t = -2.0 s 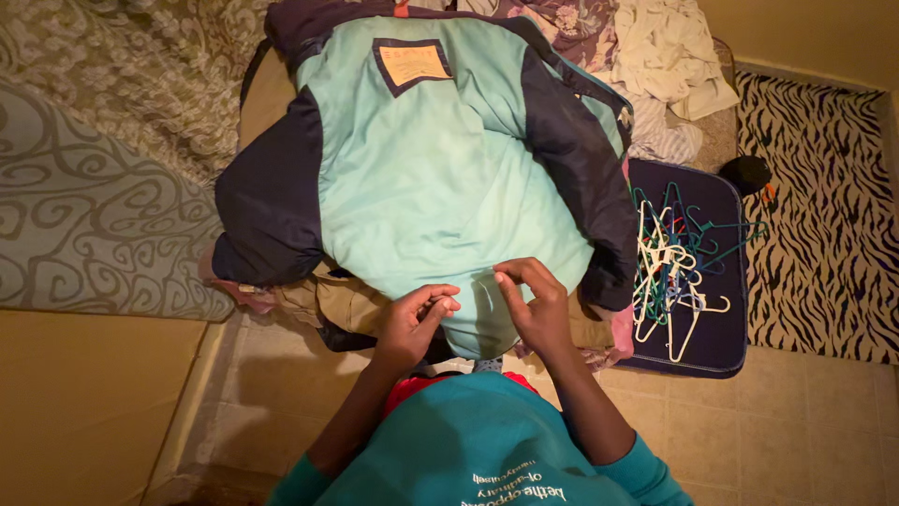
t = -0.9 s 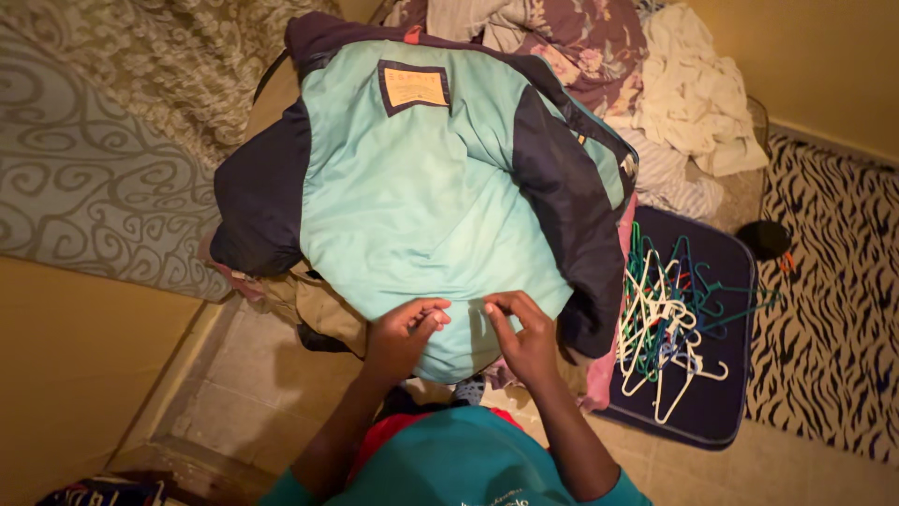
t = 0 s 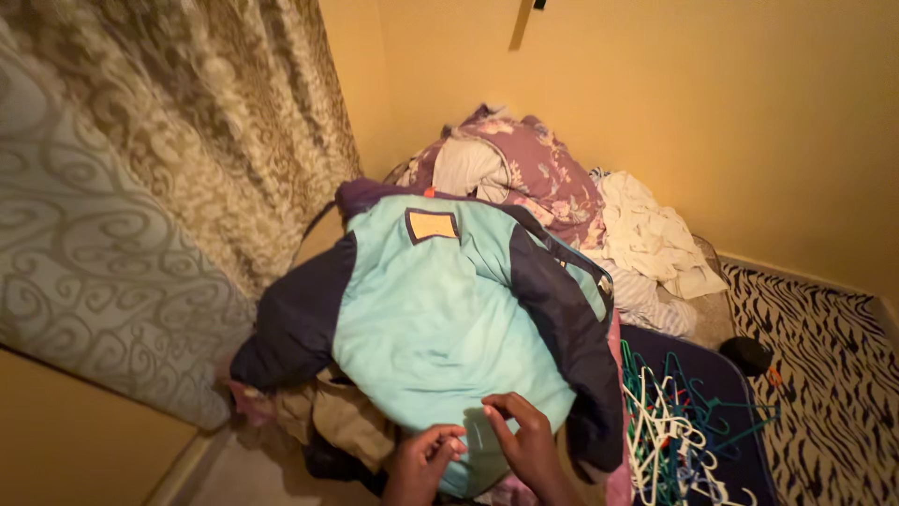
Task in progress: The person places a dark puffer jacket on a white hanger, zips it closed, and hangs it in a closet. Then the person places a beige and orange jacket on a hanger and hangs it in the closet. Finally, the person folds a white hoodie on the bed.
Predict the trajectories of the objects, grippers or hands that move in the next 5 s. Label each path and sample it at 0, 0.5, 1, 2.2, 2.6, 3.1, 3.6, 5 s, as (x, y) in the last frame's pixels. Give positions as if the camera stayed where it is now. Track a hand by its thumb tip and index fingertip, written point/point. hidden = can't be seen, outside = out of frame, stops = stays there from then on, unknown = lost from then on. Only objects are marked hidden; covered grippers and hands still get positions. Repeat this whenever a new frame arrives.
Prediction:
white plastic hanger: hidden hidden hidden (642, 419) (689, 418) (651, 432) (464, 407) (508, 324)
left hand: (453, 443)/(460, 434) (508, 494)/(518, 488) outside (654, 489)/(651, 485) (684, 495)/(681, 488) outside/(625, 491) (461, 446)/(476, 442) (398, 308)/(383, 287)
right hand: (487, 410)/(488, 403) (564, 472)/(567, 460) outside/(667, 505) (647, 474)/(646, 472) (703, 478)/(715, 465) outside (527, 473)/(513, 442) (539, 333)/(528, 347)

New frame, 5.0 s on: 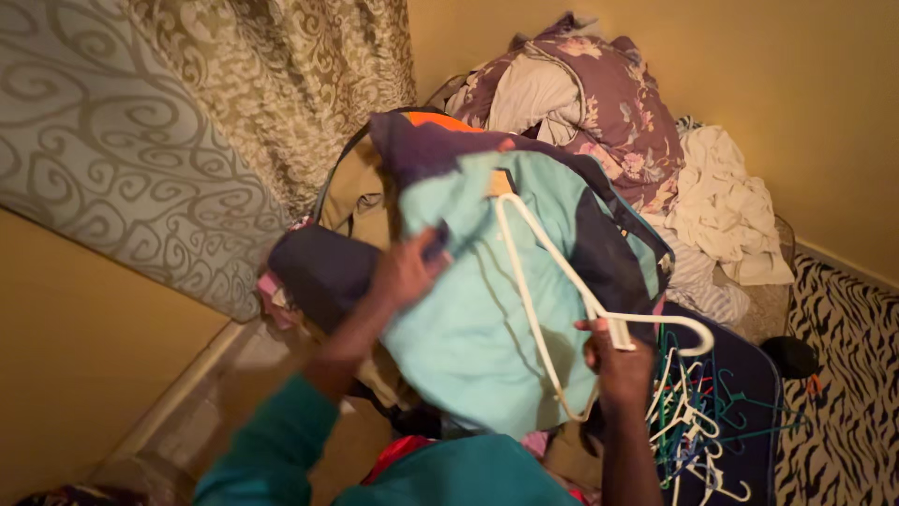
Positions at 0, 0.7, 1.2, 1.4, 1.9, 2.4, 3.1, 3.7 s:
dark puffer jacket with light blue lining: (478, 281) (487, 289) (379, 228) (348, 239) (446, 292) (464, 288) (371, 194) (477, 271)
white plastic hanger: (565, 302) (550, 321) (615, 349) (623, 350) (616, 324) (590, 306) (594, 229) (590, 347)
left hand: (447, 259)/(434, 232) (432, 265)/(411, 229) (276, 165)/(263, 165) (201, 118)/(167, 123) (525, 394)/(527, 356) (466, 393)/(463, 305) outside (522, 407)/(532, 375)
right hand: (599, 321)/(581, 330) (569, 338)/(549, 348) (644, 378)/(613, 377) (647, 380)/(614, 379) (588, 347)/(600, 332) (554, 344)/(560, 323) (593, 246)/(610, 216) (564, 331)/(580, 307)

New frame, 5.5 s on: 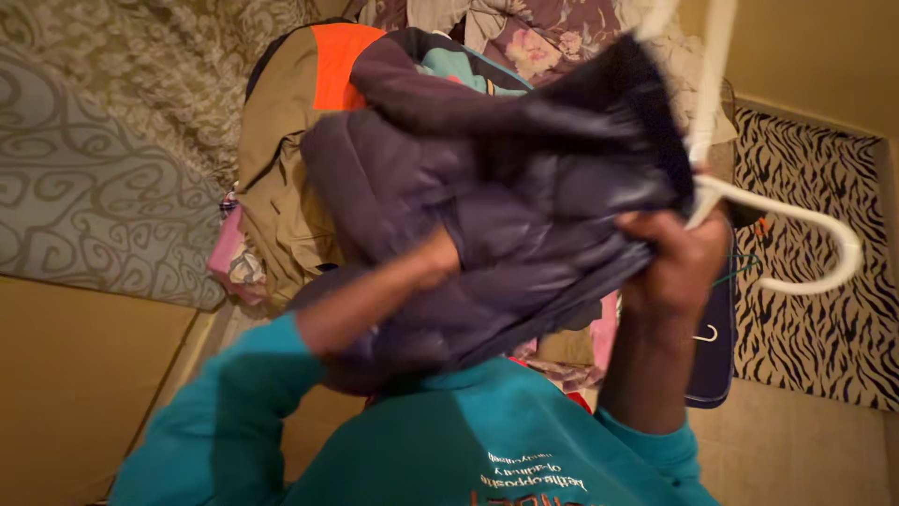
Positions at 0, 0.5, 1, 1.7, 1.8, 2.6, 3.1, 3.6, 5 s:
dark puffer jacket with light blue lining: (492, 211) (432, 142) (425, 184) (409, 189) (415, 190) (426, 204) (433, 203) (440, 179) (440, 212)
white plastic hanger: (705, 155) (676, 47) (508, 150) (497, 118) (508, 128) (508, 63) (561, 18) (480, 138) (491, 112)
left hand: (460, 196)/(465, 200) (247, 47)/(239, 27) (468, 236)/(482, 233) (469, 180)/(473, 177) (474, 194)/(479, 193) (382, 197)/(390, 195) (337, 176)/(350, 152) (457, 208)/(449, 212) (418, 186)/(431, 170)
right hand: (631, 218)/(660, 153) (609, 99)/(650, 62) (477, 227)/(505, 183) (464, 178)/(476, 138) (493, 164)/(497, 127) (515, 119)/(514, 87) (551, 44)/(573, 31) (456, 212)/(493, 179) (499, 155)/(503, 134)

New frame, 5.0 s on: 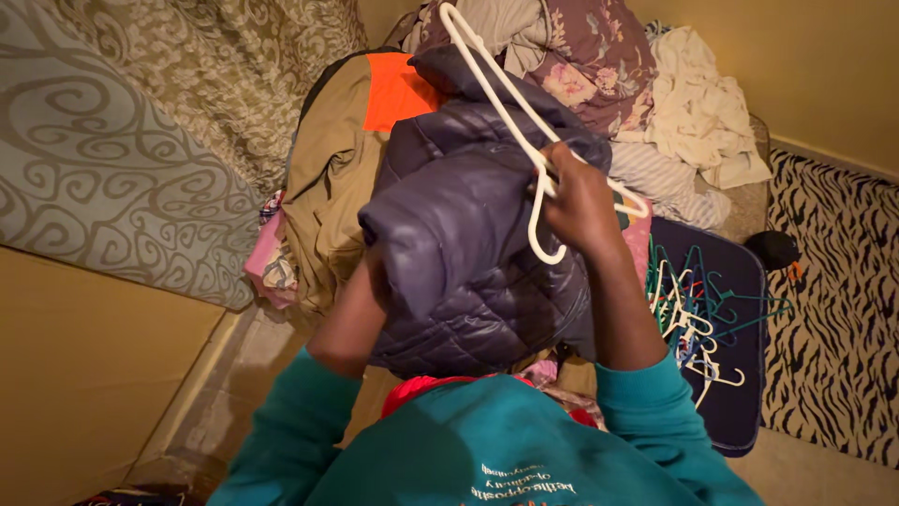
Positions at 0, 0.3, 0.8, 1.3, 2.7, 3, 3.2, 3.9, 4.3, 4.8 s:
dark puffer jacket with light blue lining: (478, 232) (472, 224) (479, 218) (488, 206) (467, 208) (460, 210) (466, 215) (498, 231) (509, 228) (489, 230)
white plastic hanger: (537, 141) (629, 86) (608, 52) (499, 168) (682, 58) (641, 66) (594, 92) (658, 256) (675, 251) (577, 191)
left hand: (457, 205)/(470, 191) (357, 206)/(375, 174) (397, 222)/(409, 184) (461, 218)/(474, 197) (299, 189)/(307, 185) (308, 197)/(312, 188) (264, 190)/(256, 193) (557, 194)/(548, 115) (478, 154)/(482, 144) (574, 356)/(594, 316)
right hand: (541, 182)/(547, 162) (614, 111)/(625, 105) (591, 107)/(611, 106) (489, 239)/(490, 214) (648, 89)/(665, 81) (609, 105)/(629, 96) (569, 152)/(593, 125) (665, 259)/(659, 257) (670, 251)/(656, 262) (563, 252)/(580, 232)

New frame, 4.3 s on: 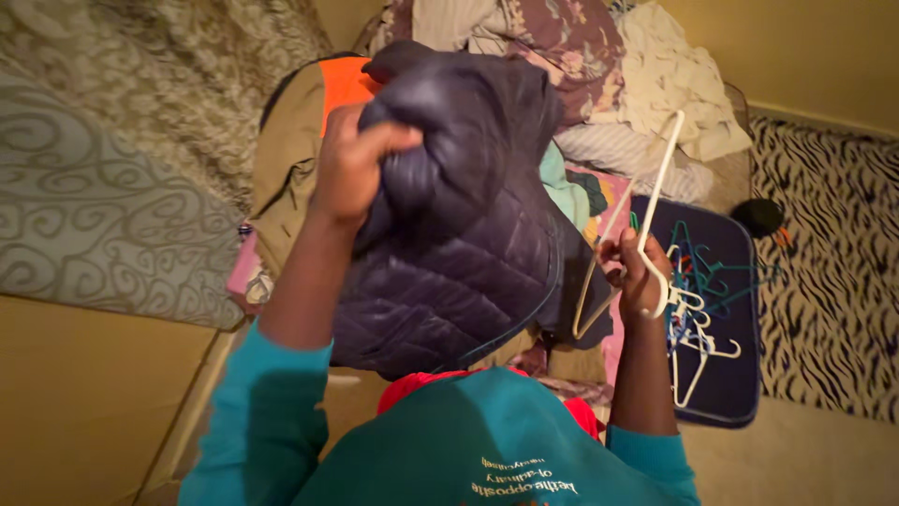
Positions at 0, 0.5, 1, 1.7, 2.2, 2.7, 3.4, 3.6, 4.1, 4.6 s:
dark puffer jacket with light blue lining: (457, 225) (447, 228) (493, 240) (432, 141) (436, 234) (402, 238) (443, 219) (437, 213) (442, 215) (429, 199)
white plastic hanger: (635, 232) (534, 181) (651, 171) (685, 32) (653, 198) (447, 185) (645, 128) (637, 132) (662, 124) (659, 137)
left hand: (415, 155)/(419, 143) (533, 347)/(553, 305) (439, 160)/(426, 143) (312, 18)/outside (488, 298)/(479, 235) (330, 234)/(352, 236) (421, 149)/(436, 148) (473, 240)/(478, 222) (417, 193)/(407, 175) (460, 141)/(451, 112)
right hand: (629, 232)/(619, 244) (527, 243)/(542, 222) (620, 241)/(633, 216) (629, 102)/(641, 62) (605, 224)/(627, 216) (424, 234)/(426, 184) (594, 168)/(611, 177) (594, 176)/(612, 191) (614, 183)/(635, 181) (579, 182)/(635, 166)

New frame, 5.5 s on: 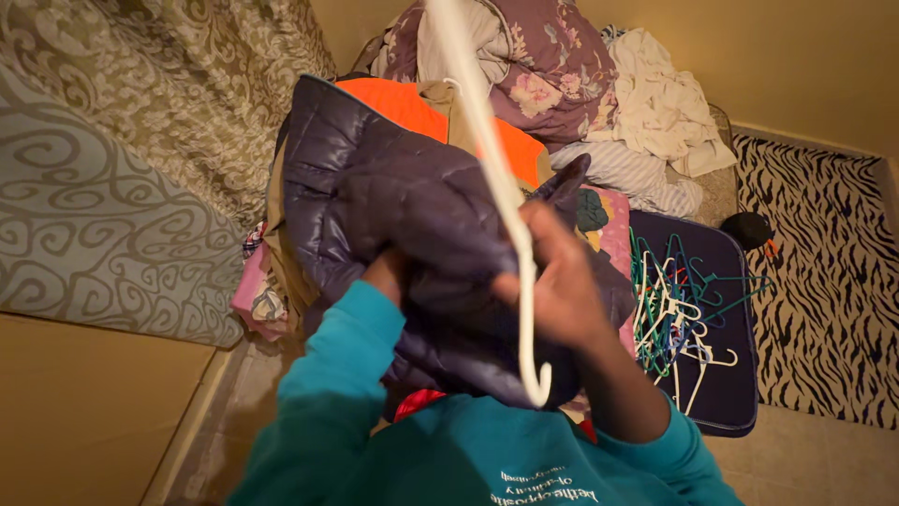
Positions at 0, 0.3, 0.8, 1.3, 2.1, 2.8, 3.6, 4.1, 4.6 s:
dark puffer jacket with light blue lining: (435, 239) (467, 251) (471, 233) (461, 259) (467, 222) (450, 245) (463, 258) (457, 257) (454, 244)
white plastic hanger: (506, 197) (640, 139) (635, 250) (593, 271) (710, 111) (526, 199) (549, 183) (646, 114) (566, 141)
left hand: (488, 200)/(490, 181) (498, 241)/(513, 209) (406, 158)/(422, 117) (396, 134)/(409, 108) (191, 153)/(192, 169) (477, 291)/(485, 294) (468, 255)/(477, 232) (325, 286)/(318, 259) (392, 257)/(383, 251)
right hand: (495, 284)/(508, 241) (576, 172)/(619, 162) (582, 172)/(559, 177) (544, 287)/(533, 243) (655, 131)/(685, 116) (504, 265)/(518, 241) (546, 239)/(536, 180) (616, 145)/(629, 118) (537, 191)/(558, 179)

